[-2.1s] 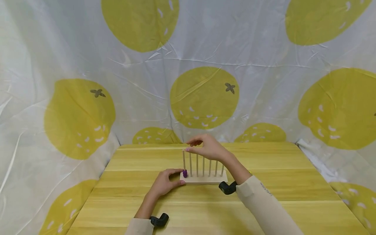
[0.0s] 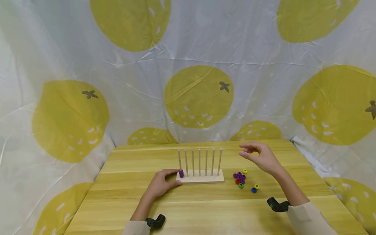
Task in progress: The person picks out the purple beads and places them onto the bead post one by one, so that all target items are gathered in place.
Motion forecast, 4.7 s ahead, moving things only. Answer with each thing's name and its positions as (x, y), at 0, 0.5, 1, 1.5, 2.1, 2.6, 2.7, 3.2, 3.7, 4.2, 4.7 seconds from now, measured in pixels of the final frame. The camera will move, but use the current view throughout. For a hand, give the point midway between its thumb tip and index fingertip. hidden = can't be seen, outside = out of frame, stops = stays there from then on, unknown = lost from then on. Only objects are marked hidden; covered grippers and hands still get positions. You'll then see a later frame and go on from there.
right hand: (237, 151) (242, 161) (244, 169) (243, 173) (242, 177) (241, 178) (241, 178) (241, 178) (240, 178) (241, 177) (243, 173)

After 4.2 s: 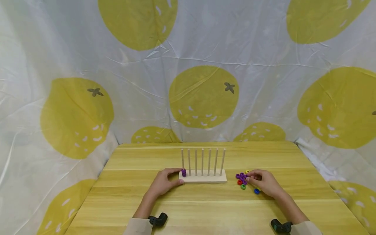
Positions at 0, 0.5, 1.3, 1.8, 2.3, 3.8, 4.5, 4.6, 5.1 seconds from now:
purple bead: (247, 176) (249, 172) (246, 160) (238, 152) (226, 147) (188, 143) (182, 147) stops
right hand: (244, 178) (246, 174) (243, 163) (235, 155) (223, 149) (184, 146) (177, 149) stops

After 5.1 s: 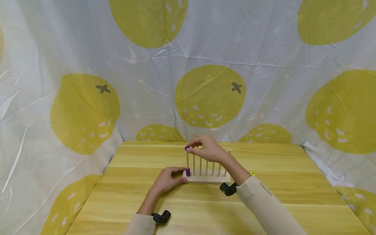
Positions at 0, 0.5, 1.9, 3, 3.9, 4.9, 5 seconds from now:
purple bead: (187, 148) (188, 168) stops
right hand: (183, 150) (185, 148) (224, 144) (248, 166) (248, 183) stops

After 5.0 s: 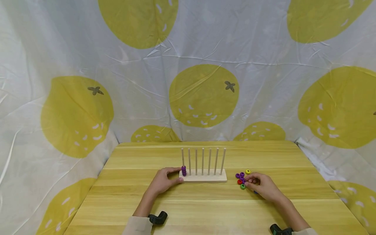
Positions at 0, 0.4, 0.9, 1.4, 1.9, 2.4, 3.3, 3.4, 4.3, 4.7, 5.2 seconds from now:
purple bead: (245, 181) (245, 181) (245, 181) (246, 178) (244, 169) (238, 157) (223, 143) (221, 142) (200, 142) (193, 142) (187, 144)
right hand: (241, 183) (241, 183) (241, 183) (242, 180) (240, 172) (235, 160) (220, 146) (218, 145) (195, 145) (188, 146) (182, 148)

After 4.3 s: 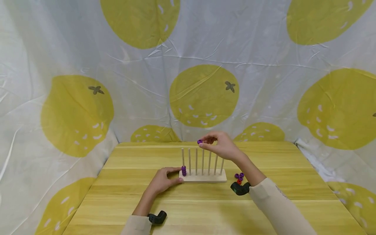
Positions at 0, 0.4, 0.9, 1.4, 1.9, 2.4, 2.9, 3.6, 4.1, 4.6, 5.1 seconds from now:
purple bead: (200, 142) (192, 142) (187, 144) (183, 146) (183, 148) (183, 158) (184, 165) stops
right hand: (195, 144) (188, 145) (183, 147) (178, 149) (178, 151) (178, 151) (180, 150) (193, 147) (210, 144) (229, 149) (237, 161)

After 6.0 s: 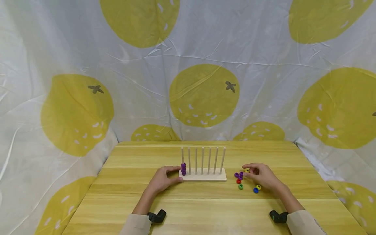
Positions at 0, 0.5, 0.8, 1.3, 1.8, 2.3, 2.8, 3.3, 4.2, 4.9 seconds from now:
purple bead: (241, 174) (241, 174) (241, 174) (242, 173) (242, 169) (242, 159) (240, 146) (226, 139) (196, 141) (184, 144)
right hand: (239, 172) (238, 174) (238, 175) (238, 175) (239, 172) (239, 161) (236, 149) (223, 142) (192, 144) (180, 147)

